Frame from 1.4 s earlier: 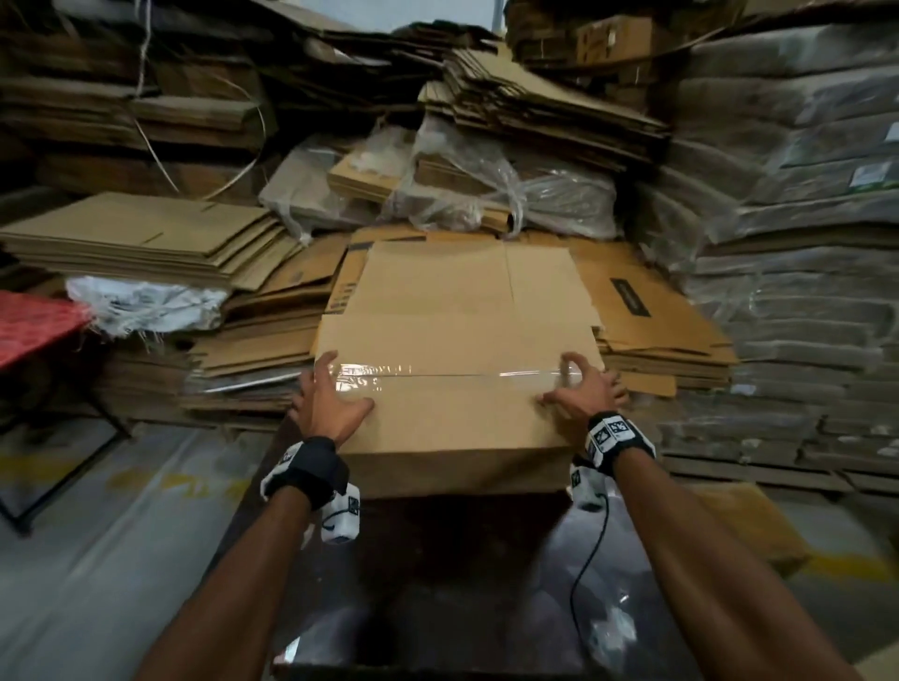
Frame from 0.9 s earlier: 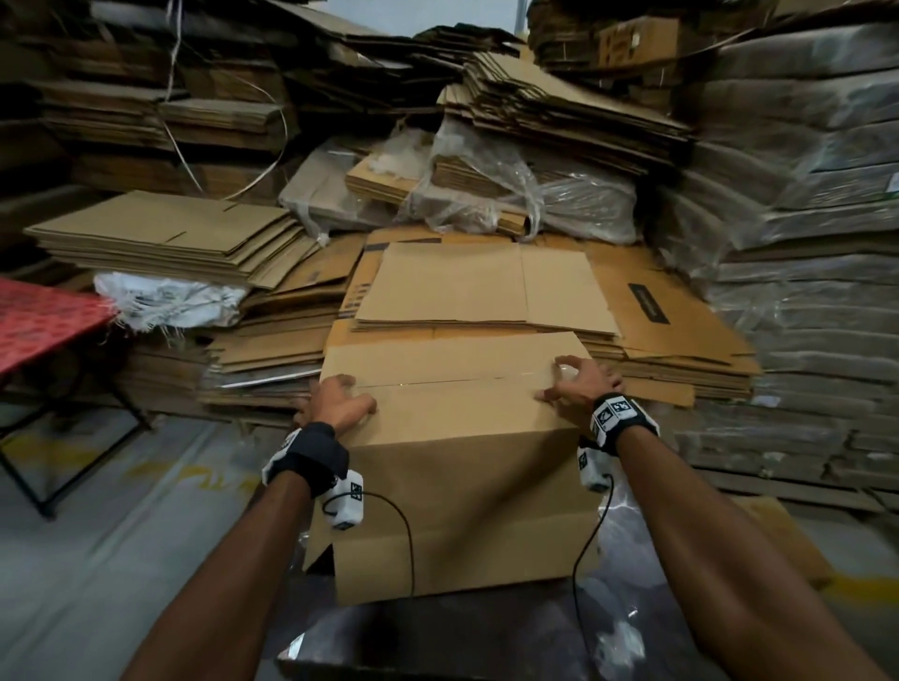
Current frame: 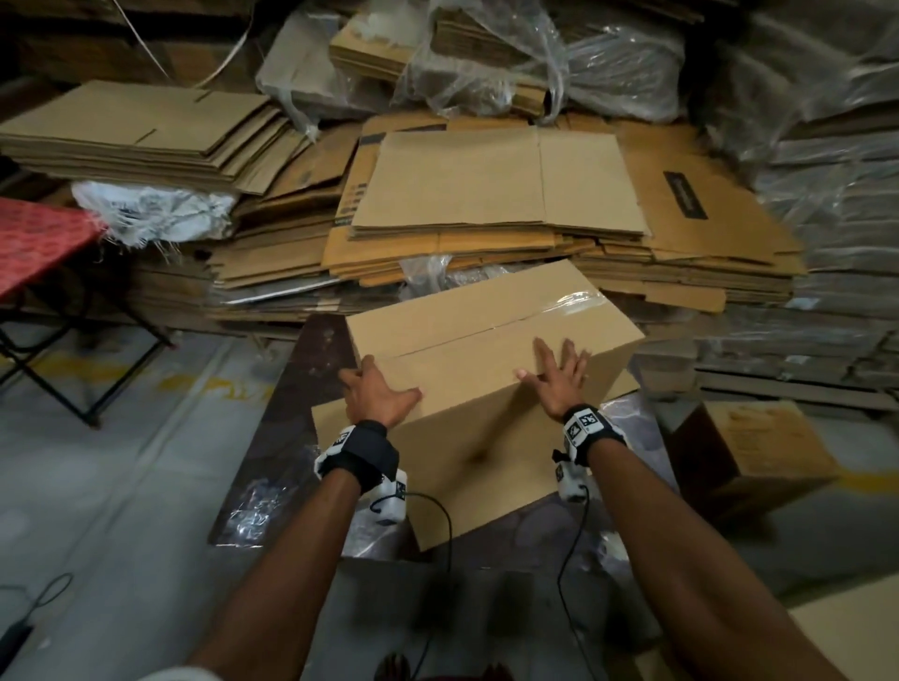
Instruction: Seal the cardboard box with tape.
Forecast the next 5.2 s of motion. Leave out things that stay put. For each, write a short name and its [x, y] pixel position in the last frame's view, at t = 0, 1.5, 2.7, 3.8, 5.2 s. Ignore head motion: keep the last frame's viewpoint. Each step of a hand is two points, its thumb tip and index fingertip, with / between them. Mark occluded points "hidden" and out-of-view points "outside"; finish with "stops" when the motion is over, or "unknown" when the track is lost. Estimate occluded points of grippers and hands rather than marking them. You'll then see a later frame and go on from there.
plain brown cardboard box: [485, 386] [496, 382] [502, 381] [490, 400] [478, 412]
strip of clear packing tape: [489, 329] [500, 340] [495, 343] [516, 338] [532, 347]
left hand: [423, 390]/[373, 362] [419, 412]/[421, 417] [395, 376]/[400, 377] [389, 407]/[371, 363] [428, 433]/[424, 374]
right hand: [516, 369]/[542, 341] [445, 390]/[443, 384] [430, 391]/[431, 388] [462, 369]/[454, 357] [481, 355]/[465, 344]

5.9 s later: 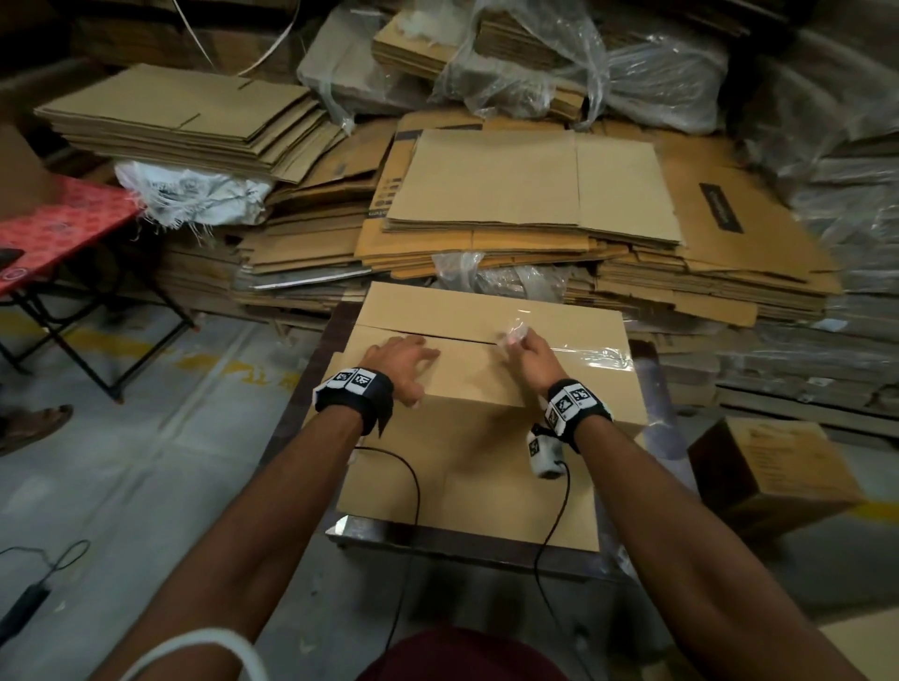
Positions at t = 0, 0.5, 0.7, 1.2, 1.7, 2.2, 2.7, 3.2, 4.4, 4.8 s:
plain brown cardboard box: [485, 400] [484, 393] [481, 394] [471, 387] [466, 386] [467, 387] [463, 383] [453, 376] [456, 371] [452, 368]
strip of clear packing tape: [562, 348] [581, 351] [584, 353] [560, 343] [551, 342] [626, 343] [624, 370] [645, 365] [658, 457] [674, 523]
left hand: [413, 403]/[435, 349] [492, 393]/[493, 351] [521, 411]/[503, 352] [488, 404]/[498, 354] [505, 403]/[510, 344] [517, 413]/[520, 358] [601, 437]/[569, 367] [568, 429]/[549, 364] [597, 422]/[588, 375] [597, 422]/[589, 374]
right hand: [503, 336]/[498, 336] [548, 360]/[540, 344] [538, 355]/[537, 345] [548, 356]/[547, 346] [544, 345]/[543, 338] [605, 329]/[609, 332] [595, 386]/[602, 359] [606, 372]/[619, 366] [633, 454]/[626, 454] [658, 528]/[667, 517]

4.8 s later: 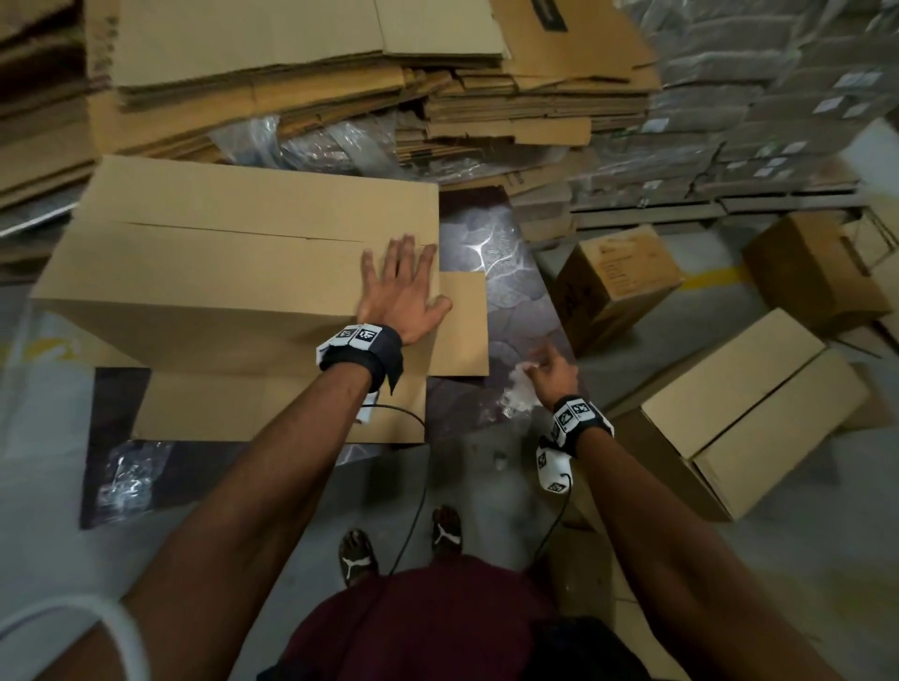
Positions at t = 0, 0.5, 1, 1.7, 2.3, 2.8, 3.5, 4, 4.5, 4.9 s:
plain brown cardboard box: [264, 284] [260, 288] [265, 295] [250, 321] [232, 319] [254, 301] [279, 299] [290, 301] [261, 309] [273, 315]
strip of clear packing tape: [525, 374] [532, 377] [521, 392] stops
left hand: [445, 295]/[427, 243] [446, 295]/[427, 244] [447, 310]/[435, 255] [257, 382]/[282, 320] [288, 362]/[238, 305] [288, 364]/[252, 304] [322, 358]/[278, 304] [293, 289]/[288, 293] [196, 400]/[208, 335] [249, 408]/[232, 356]
right hand: [527, 371]/[533, 358] [529, 378]/[530, 367] [515, 354]/[518, 339] [329, 353]/[338, 300] [291, 361]/[287, 316] [377, 283]/[361, 235] [369, 304]/[385, 274] [381, 306]/[390, 281] [345, 325]/[400, 290] [356, 340]/[403, 292]

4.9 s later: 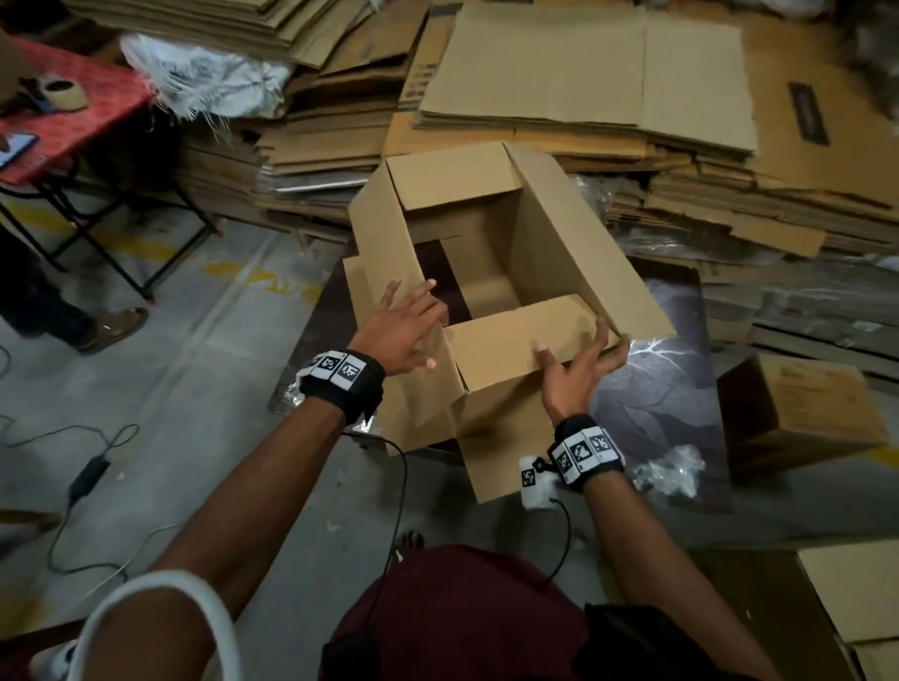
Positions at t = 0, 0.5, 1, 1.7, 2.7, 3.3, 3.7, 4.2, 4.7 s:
plain brown cardboard box: [485, 302] [442, 270] [453, 264] [474, 256] [534, 257] [517, 261] [516, 257] [505, 247] [503, 245]
left hand: [437, 367]/[442, 322] [512, 344]/[490, 307] [504, 322]/[488, 294] [517, 309]/[508, 281] [462, 276]/[453, 275] [377, 254]/[329, 243] [411, 281]/[368, 247] [416, 275]/[395, 231] [445, 256]/[454, 222]
right hand: [539, 348]/[596, 323] [544, 312]/[534, 295] [514, 298]/[520, 293] [586, 305]/[611, 313] [499, 298]/[503, 278] [500, 298]/[506, 277] [485, 304]/[503, 278] [464, 355]/[493, 271] [559, 258]/[572, 233]

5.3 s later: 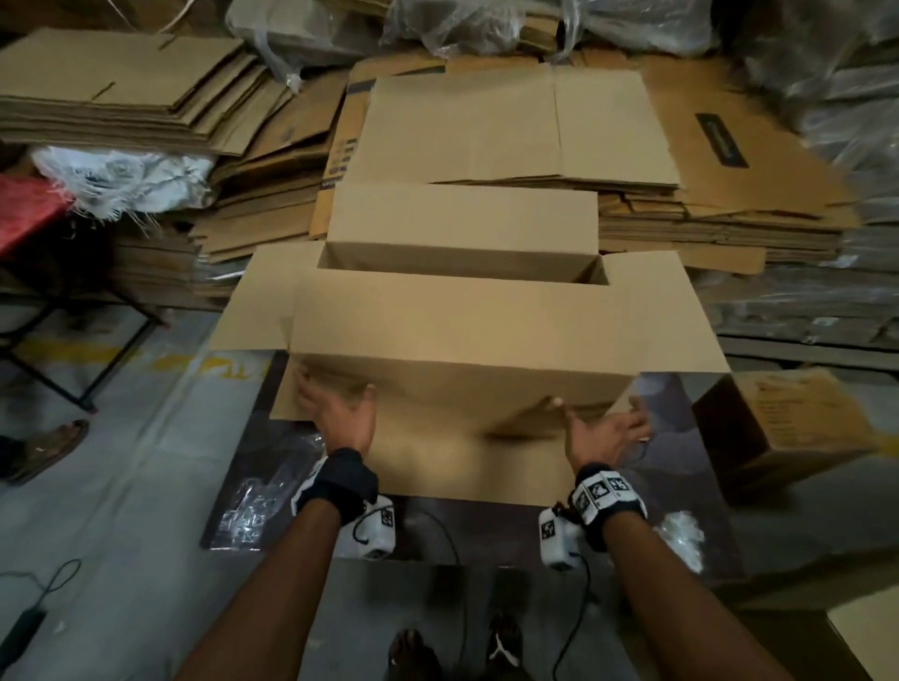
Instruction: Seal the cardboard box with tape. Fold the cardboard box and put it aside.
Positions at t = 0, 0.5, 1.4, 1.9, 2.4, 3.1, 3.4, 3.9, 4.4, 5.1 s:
plain brown cardboard box: [466, 334] [459, 335] [472, 323] [463, 355] [402, 356] [394, 388] [392, 378] [390, 377] [392, 355] [439, 241]
left hand: [371, 389]/[297, 372] [361, 368]/[288, 344] [368, 250]/[332, 211] [380, 317]/[372, 285] [414, 465]/[457, 369] [361, 502]/[371, 457] [371, 516]/[373, 479] [360, 491]/[358, 482] [362, 368]/[369, 350] [304, 223]/[311, 154]
right hand: [559, 405]/[629, 406] [554, 371]/[604, 372] [582, 271]/[627, 248] [553, 327]/[595, 299] [506, 329]/[535, 307] [446, 496]/[462, 466] [449, 529]/[466, 483] [457, 520]/[461, 471] [470, 385]/[460, 356] [538, 184]/[527, 157]

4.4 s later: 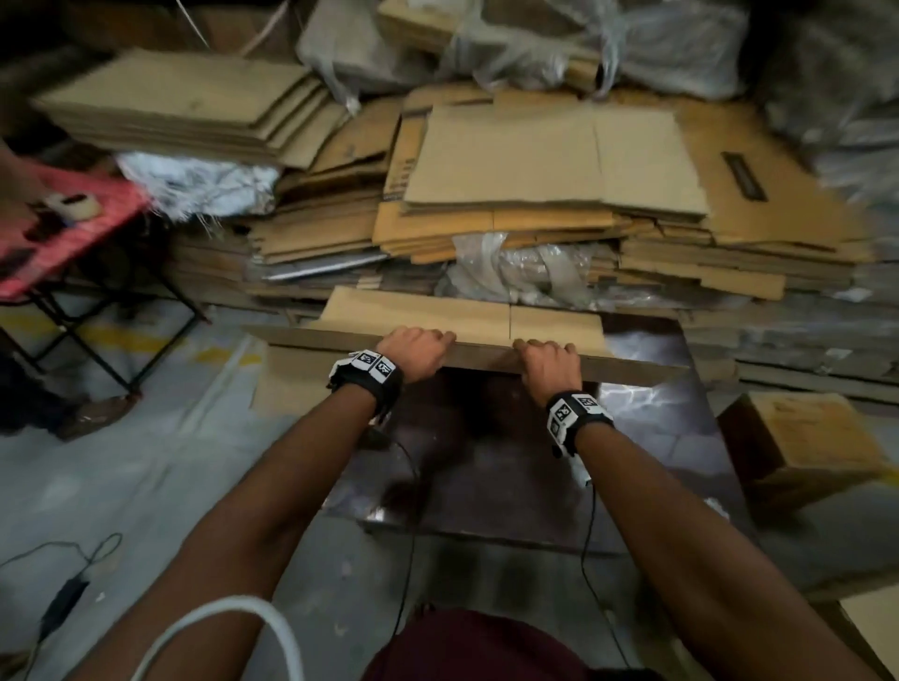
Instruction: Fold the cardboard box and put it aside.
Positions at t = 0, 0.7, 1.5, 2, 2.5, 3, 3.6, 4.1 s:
plain brown cardboard box: [464, 344] [524, 246] [548, 185] [568, 55] outside [582, 88] [576, 124] [572, 131]
left hand: [441, 352]/[444, 338] [413, 229]/[424, 175] [451, 109]/[451, 97] outside outside [497, 129]/[517, 108] [494, 198]/[504, 181] [500, 213]/[503, 188]
right hand: [529, 373]/[520, 349] [606, 207]/[597, 186] [662, 118]/[658, 109] outside outside [647, 146]/[624, 114] [617, 201]/[600, 177] [608, 213]/[598, 182]

